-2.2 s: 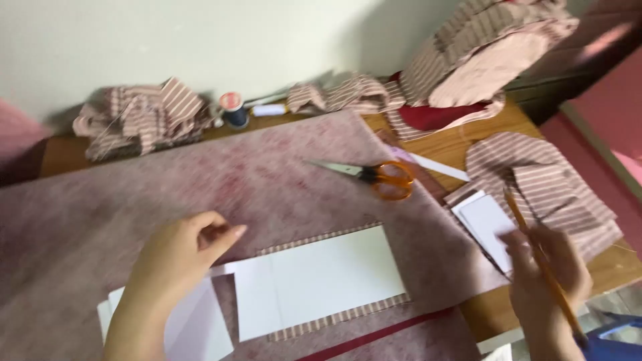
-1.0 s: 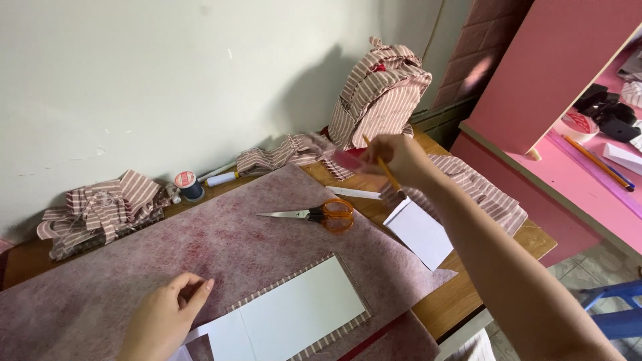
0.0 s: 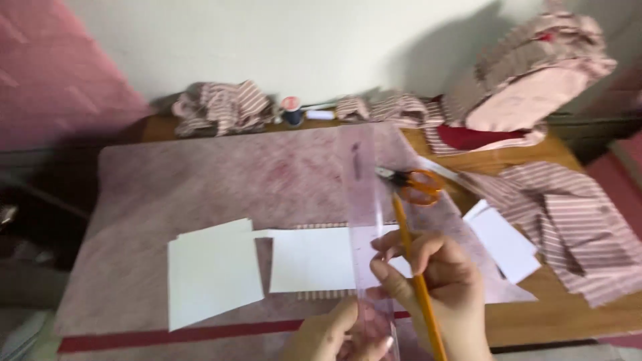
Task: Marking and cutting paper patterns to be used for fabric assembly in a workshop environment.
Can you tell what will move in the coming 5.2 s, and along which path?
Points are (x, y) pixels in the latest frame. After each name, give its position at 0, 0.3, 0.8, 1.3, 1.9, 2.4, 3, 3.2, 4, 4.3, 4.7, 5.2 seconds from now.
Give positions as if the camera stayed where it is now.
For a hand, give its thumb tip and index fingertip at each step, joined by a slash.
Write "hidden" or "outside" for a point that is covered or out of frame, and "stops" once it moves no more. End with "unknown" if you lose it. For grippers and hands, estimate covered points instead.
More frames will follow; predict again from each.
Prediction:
translucent purple ruler: (366, 246) (264, 261) (297, 260) (294, 248) stops
orange pencil: (420, 281) (395, 279) (403, 281) (400, 269) (402, 273) (403, 278) (410, 256) (372, 224) (374, 231) (366, 235) (360, 237) (365, 230)
left hand: (389, 339)/(389, 315) (277, 288)/(260, 242) (302, 260)/(287, 238) (302, 270)/(296, 227) stops
right hand: (380, 269)/(418, 272) (370, 276)/(376, 255) (382, 279)/(387, 268) (383, 276)/(387, 268) (384, 278)/(388, 270) (383, 276)/(386, 269) (359, 234)/(359, 229) (333, 202)/(338, 226) (331, 215)/(335, 247) (322, 232)/(338, 261) (316, 240)/(338, 266) (322, 225)/(331, 257)

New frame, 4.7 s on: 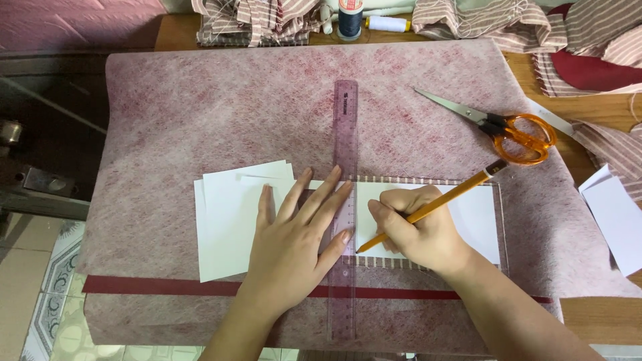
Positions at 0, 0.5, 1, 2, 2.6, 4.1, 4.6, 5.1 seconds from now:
translucent purple ruler: (344, 208) (344, 208) (344, 208) (332, 222) (627, 171) hidden hidden outside
orange pencil: (431, 207) (440, 196) (449, 201) outside outside hidden hidden outside
left hand: (351, 233)/(348, 183) (352, 232)/(349, 182) (351, 232)/(349, 183) (337, 216)/(337, 218) (364, 202)/(355, 178) (344, 217)/(339, 189) stops
right hand: (371, 203)/(397, 239) (380, 184)/(387, 224) (390, 166)/(399, 199) outside/(632, 213) outside unknown

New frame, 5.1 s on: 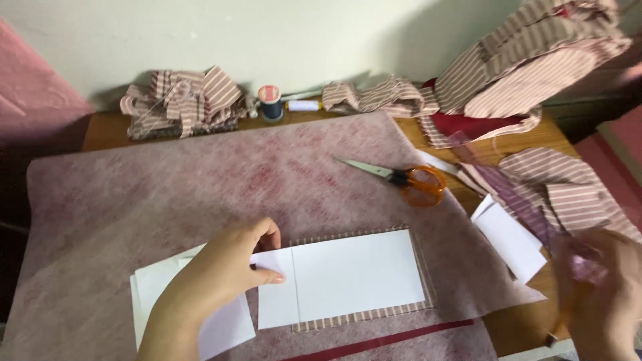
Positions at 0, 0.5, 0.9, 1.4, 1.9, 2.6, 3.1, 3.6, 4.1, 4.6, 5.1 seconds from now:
translucent purple ruler: (517, 201) (485, 177) stops
orange pencil: (570, 301) (545, 264) (524, 232) (494, 187) stops
orange-handled scissors: (397, 178) (397, 178) (408, 186) (395, 185) (432, 159) (387, 172) (377, 209) (369, 239) (367, 239) (364, 237) (362, 236)
white rectangular paper pattern: (339, 277) (305, 159) (271, 115) (260, 108) (366, 146) (264, 88) (250, 64) (350, 107) stops
left hand: (278, 281)/(274, 254) (250, 213)/(252, 200) (226, 186)/(228, 160) (226, 181)/(217, 156) (245, 207)/(272, 162) (218, 150)/(214, 129) (210, 158)/(220, 149) (277, 178)/(282, 171) (282, 180)/(288, 180) stops
right hand: (559, 241)/(581, 234) (425, 200)/(431, 175) (431, 208)/(437, 199) (395, 208)/(400, 209) (377, 181)/(389, 158) (394, 174)/(384, 173) unknown

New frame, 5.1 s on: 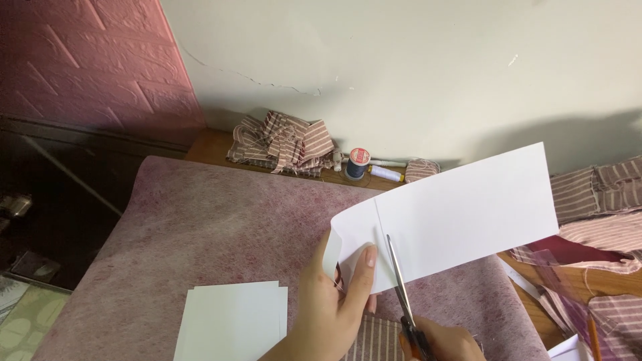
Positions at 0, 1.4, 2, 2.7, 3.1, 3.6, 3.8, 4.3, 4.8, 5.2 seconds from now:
orange-handled scissors: (408, 321) (397, 319) (414, 328) (410, 325) (411, 326) (411, 325) (409, 316) (465, 284) (433, 284) (458, 293)
white rectangular paper pattern: (461, 212) (391, 211) (474, 251) (435, 243) (412, 237) (410, 237) (398, 239) stops
L-shaped white paper offcut: hidden hidden hidden hidden hidden hidden (364, 273) (304, 211) (366, 258) (395, 290)
left hand: (374, 255)/(373, 254) (346, 238)/(359, 239) (384, 270)/(376, 289) (378, 266)/(383, 268) (379, 267)/(382, 274) (378, 267)/(382, 278) (375, 265)/(373, 285) (308, 224)/(305, 212) (356, 252)/(368, 253) (366, 266)/(407, 282)
right hand: (404, 342)/(399, 321) (385, 347)/(410, 357) (405, 349)/(395, 317) (404, 346)/outside (404, 350)/(388, 341) (405, 348)/(395, 359) (413, 348)/(406, 358) (461, 299)/(446, 342) (418, 301)/(426, 331) (423, 320)/(423, 323)

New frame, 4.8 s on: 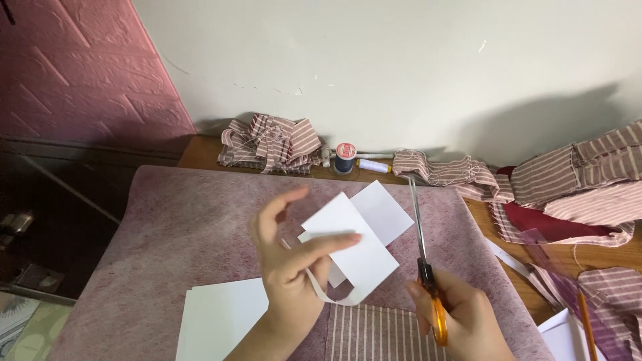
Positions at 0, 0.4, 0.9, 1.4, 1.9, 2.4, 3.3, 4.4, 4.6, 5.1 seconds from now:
orange-handled scissors: (424, 269) (448, 275) (496, 256) (475, 259) (425, 269) (408, 292) (414, 303) (407, 313) (410, 310) (428, 308)
L-shaped white paper offcut: (351, 246) (387, 275) (453, 238) (439, 242) (361, 197) (383, 202) (344, 174) (294, 236) (294, 231) (293, 268)
left hand: (341, 241)/(352, 240) (355, 255)/(391, 266) (387, 282)/(396, 272) (396, 272)/(405, 293) (320, 225)/(323, 227) (333, 230)/(340, 236) (285, 215)/(287, 211) (252, 206)/(232, 200) (245, 214)/(220, 174) (344, 238)/(323, 208)
right hand: (410, 286)/(420, 314) (416, 304)/(417, 307) (448, 275)/(464, 283) (436, 278)/(440, 295) (426, 294)/(431, 289) (427, 307)/(425, 283) (446, 319)/(431, 291) (430, 331)/(426, 310) (430, 331)/(430, 309) (446, 326)/(446, 306)

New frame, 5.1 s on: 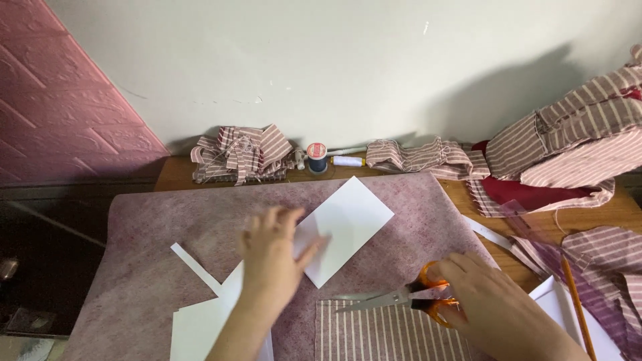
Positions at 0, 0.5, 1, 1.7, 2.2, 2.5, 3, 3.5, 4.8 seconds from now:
orange-handled scissors: (413, 295) (431, 250) (466, 261) (477, 275) (440, 264) (382, 303) (385, 308) stops
white rectangular paper pattern: (341, 229) (339, 205) (353, 235) (348, 282) (282, 262) (240, 254) (247, 261) stops
left hand: (321, 238)/(299, 212) (318, 227)/(313, 218) (370, 272)/(358, 294) (393, 328)/(392, 293) (356, 278)/(348, 263) (326, 253)/(331, 251) (336, 262)/(320, 250) stops
right hand: (432, 310)/(431, 291) (425, 271)/(436, 261) (409, 271)/(428, 265) (413, 292)/(438, 278) (422, 310)/(424, 278) (382, 315)/(364, 296) (379, 337)/(382, 335) (378, 345)/(385, 343) (375, 347)/(387, 343)

